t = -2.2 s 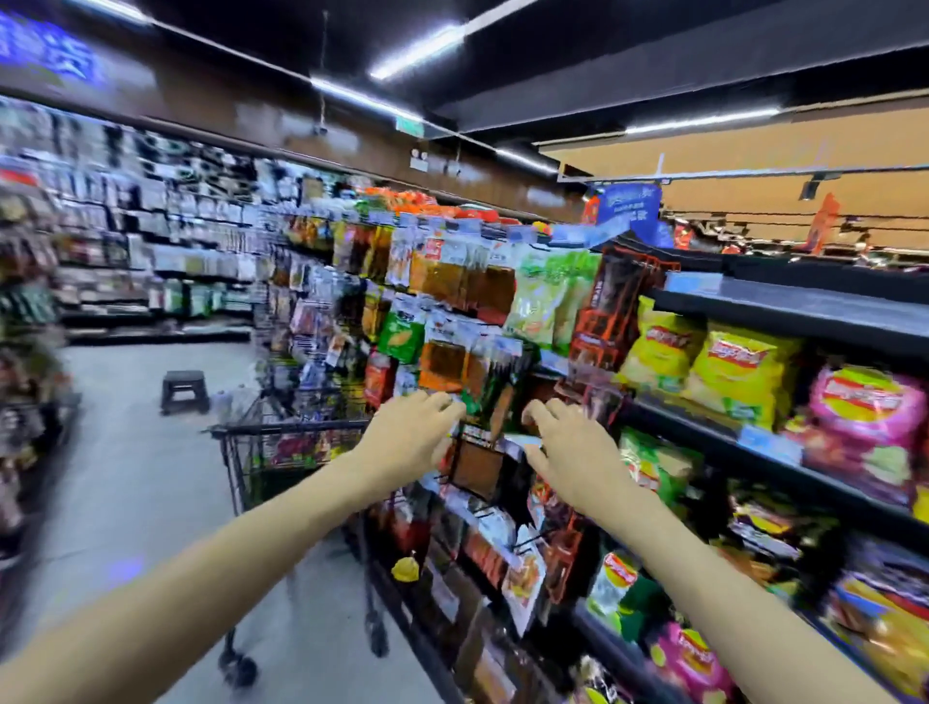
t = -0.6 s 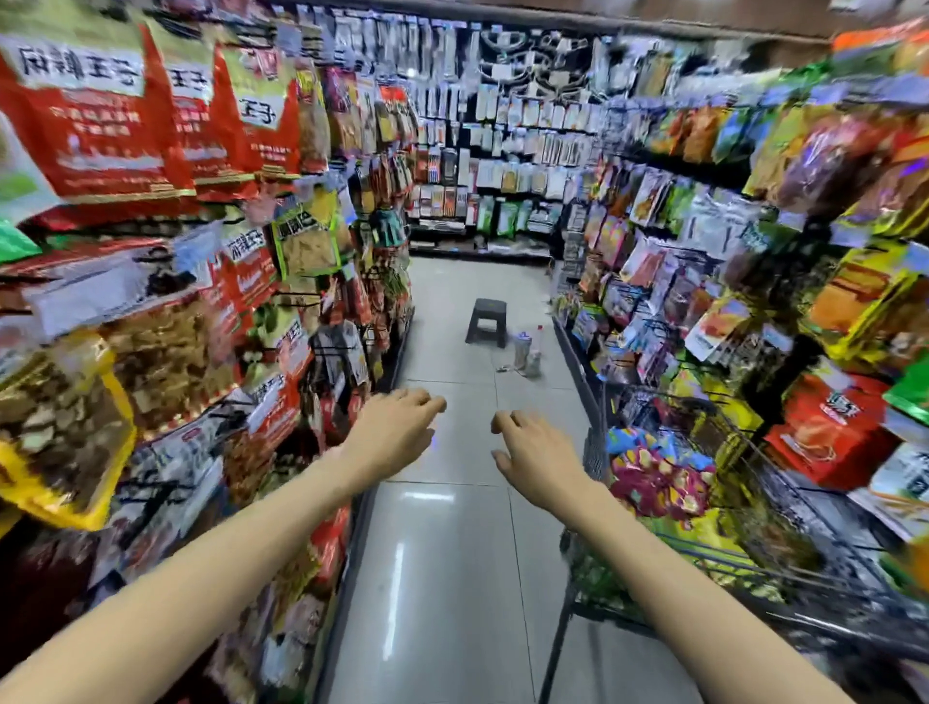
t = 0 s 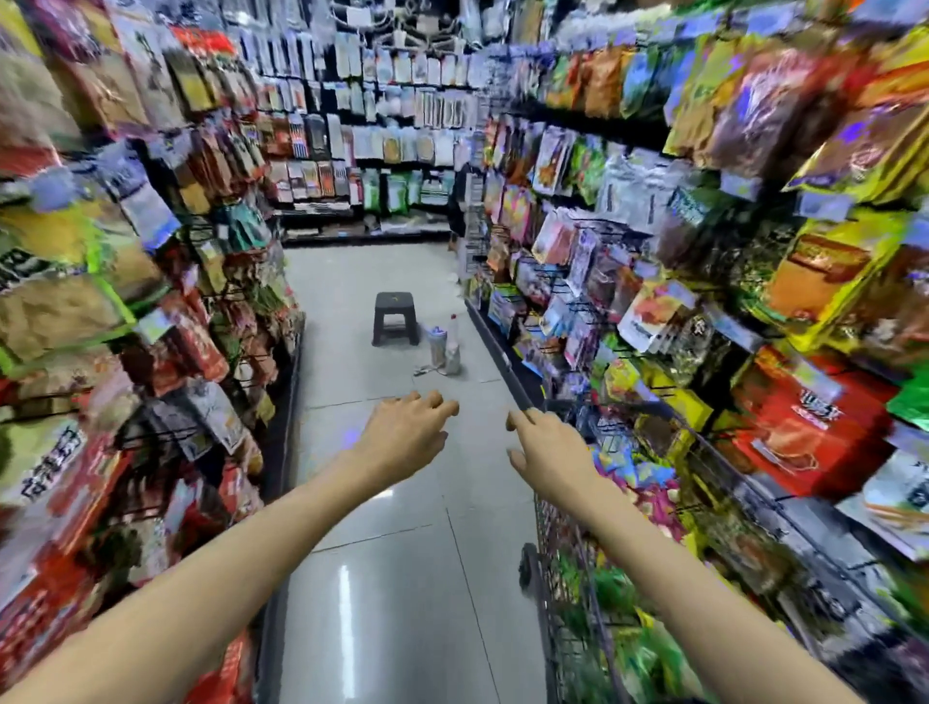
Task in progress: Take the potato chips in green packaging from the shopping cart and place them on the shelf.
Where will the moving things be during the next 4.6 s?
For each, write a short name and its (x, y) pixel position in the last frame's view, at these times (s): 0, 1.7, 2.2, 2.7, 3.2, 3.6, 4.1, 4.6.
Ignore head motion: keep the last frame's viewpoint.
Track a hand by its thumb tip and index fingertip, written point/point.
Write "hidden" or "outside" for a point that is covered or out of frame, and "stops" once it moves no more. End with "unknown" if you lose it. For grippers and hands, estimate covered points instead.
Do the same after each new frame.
green Lay's chip bag: hidden (633, 577) (633, 577) (639, 601) (647, 566) (655, 517) (669, 520) (692, 496)
green Lay's chip bag: hidden (589, 565) (589, 565) (589, 565) (589, 571) (612, 557) (605, 567) (655, 543)
right hand: (509, 443)/(512, 419) (648, 596)/(667, 603) (611, 606)/(628, 606) (596, 616)/(608, 618) (564, 602)/(597, 597) (609, 580)/(634, 599) (584, 581)/(615, 595) (633, 547)/(679, 594)

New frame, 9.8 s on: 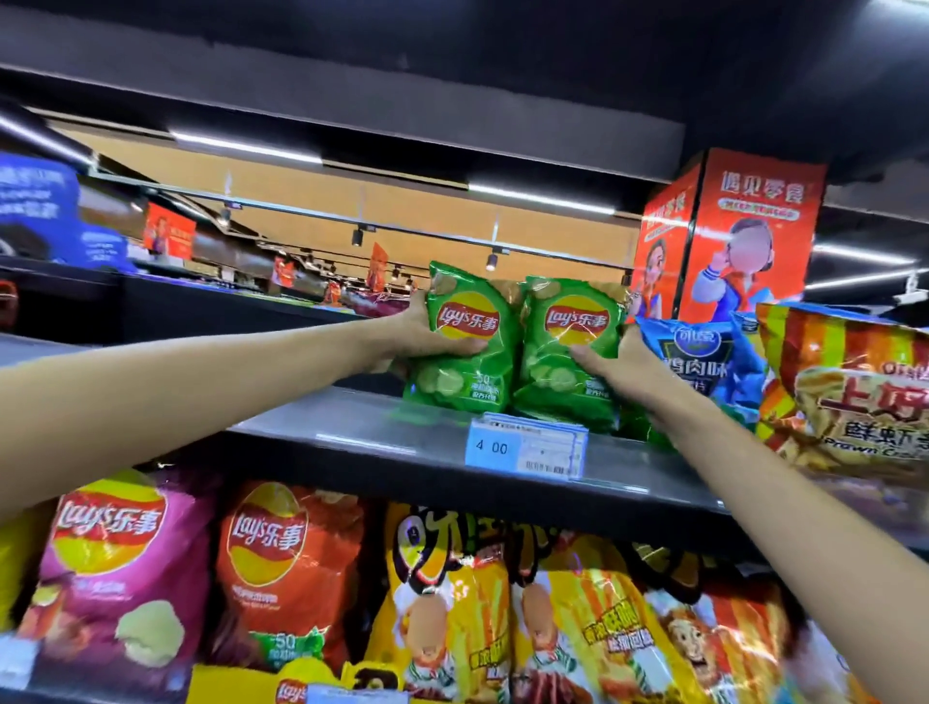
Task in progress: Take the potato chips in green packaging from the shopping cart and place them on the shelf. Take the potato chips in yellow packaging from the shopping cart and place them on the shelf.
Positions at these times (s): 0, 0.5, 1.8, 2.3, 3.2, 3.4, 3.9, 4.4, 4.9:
green Lay's chip bag: (466, 340) (481, 349) (527, 400) hidden hidden hidden hidden hidden hidden
green Lay's chip bag: (569, 350) (578, 364) (606, 420) hidden hidden hidden hidden hidden hidden
left hand: (484, 347)/(453, 325) (485, 360)/(455, 321) outside unknown
right hand: (574, 345)/(612, 329) (572, 377)/(617, 341) outside unknown

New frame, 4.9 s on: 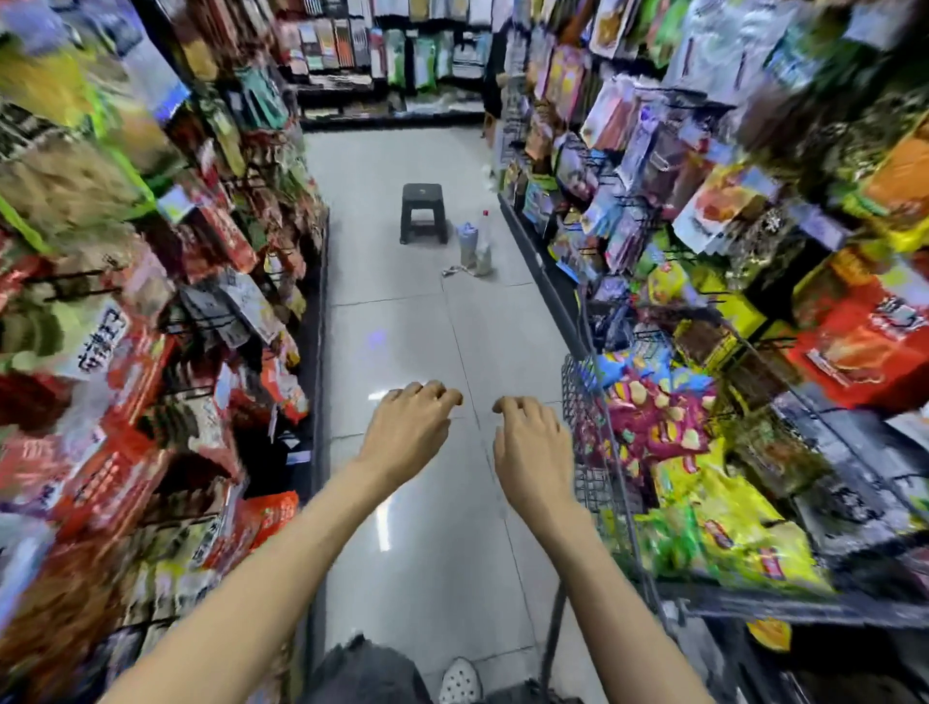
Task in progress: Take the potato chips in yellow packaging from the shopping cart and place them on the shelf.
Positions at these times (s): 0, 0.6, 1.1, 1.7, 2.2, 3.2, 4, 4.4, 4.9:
green Lay's chip bag: hidden hidden (689, 542) (689, 542) (692, 545) (721, 518) (792, 483) outside outside
green Lay's chip bag: hidden hidden (628, 548) (628, 548) (628, 548) (652, 540) (745, 550) outside outside
left hand: (438, 422)/(452, 403) (575, 324)/(587, 321) (638, 406)/(657, 408) (667, 470)/(687, 482) (665, 533)/(701, 527) (707, 505)/(709, 502) (811, 469)/(809, 472) outside outside
right hand: (503, 434)/(499, 411) (611, 352)/(620, 341) (682, 463)/(702, 464) (681, 528)/(702, 531) (671, 534)/(689, 542) (658, 489)/(672, 538) (747, 490)/(774, 541) outside outside

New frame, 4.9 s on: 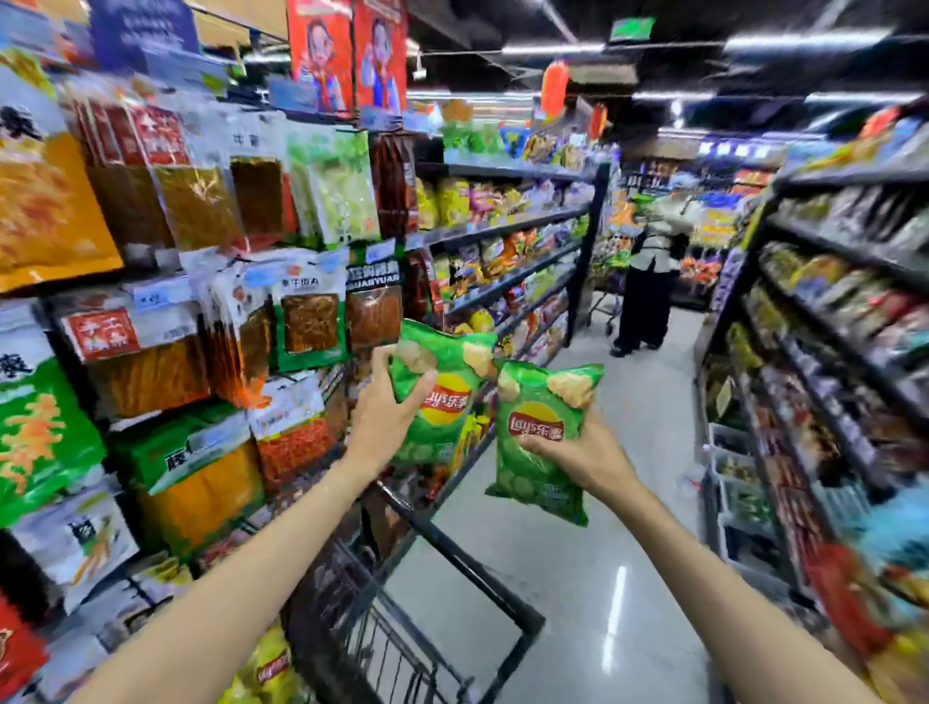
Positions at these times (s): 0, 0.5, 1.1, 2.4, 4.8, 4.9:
green Lay's chip bag: (438, 392) (710, 335) (701, 259) (593, 176) hidden (514, 148)
green Lay's chip bag: (541, 438) (840, 402) (788, 296) (629, 198) (523, 150) (528, 151)
left hand: (432, 373)/(403, 365) (738, 311)/(678, 278) (729, 227)/(675, 224) (608, 160)/(577, 156) unknown
right hand: (516, 444)/(555, 403) (833, 397)/(863, 373) (786, 280)/(819, 275) (627, 190)/(632, 185) (516, 149)/(506, 143) (518, 153)/(513, 141)

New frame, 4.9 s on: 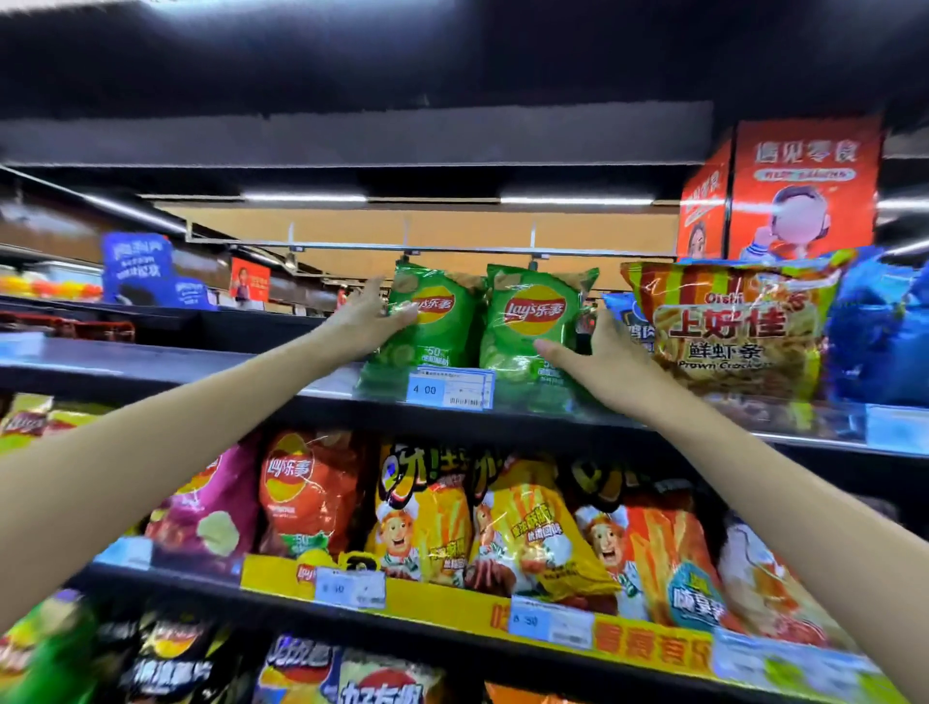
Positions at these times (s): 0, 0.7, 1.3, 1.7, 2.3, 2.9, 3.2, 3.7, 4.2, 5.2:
green Lay's chip bag: (531, 328) (549, 337) hidden hidden hidden hidden hidden hidden hidden hidden
left hand: (416, 312)/(393, 299) (48, 603)/(69, 538) unknown
right hand: (534, 343)/(600, 304) (140, 618)/(181, 544) unknown

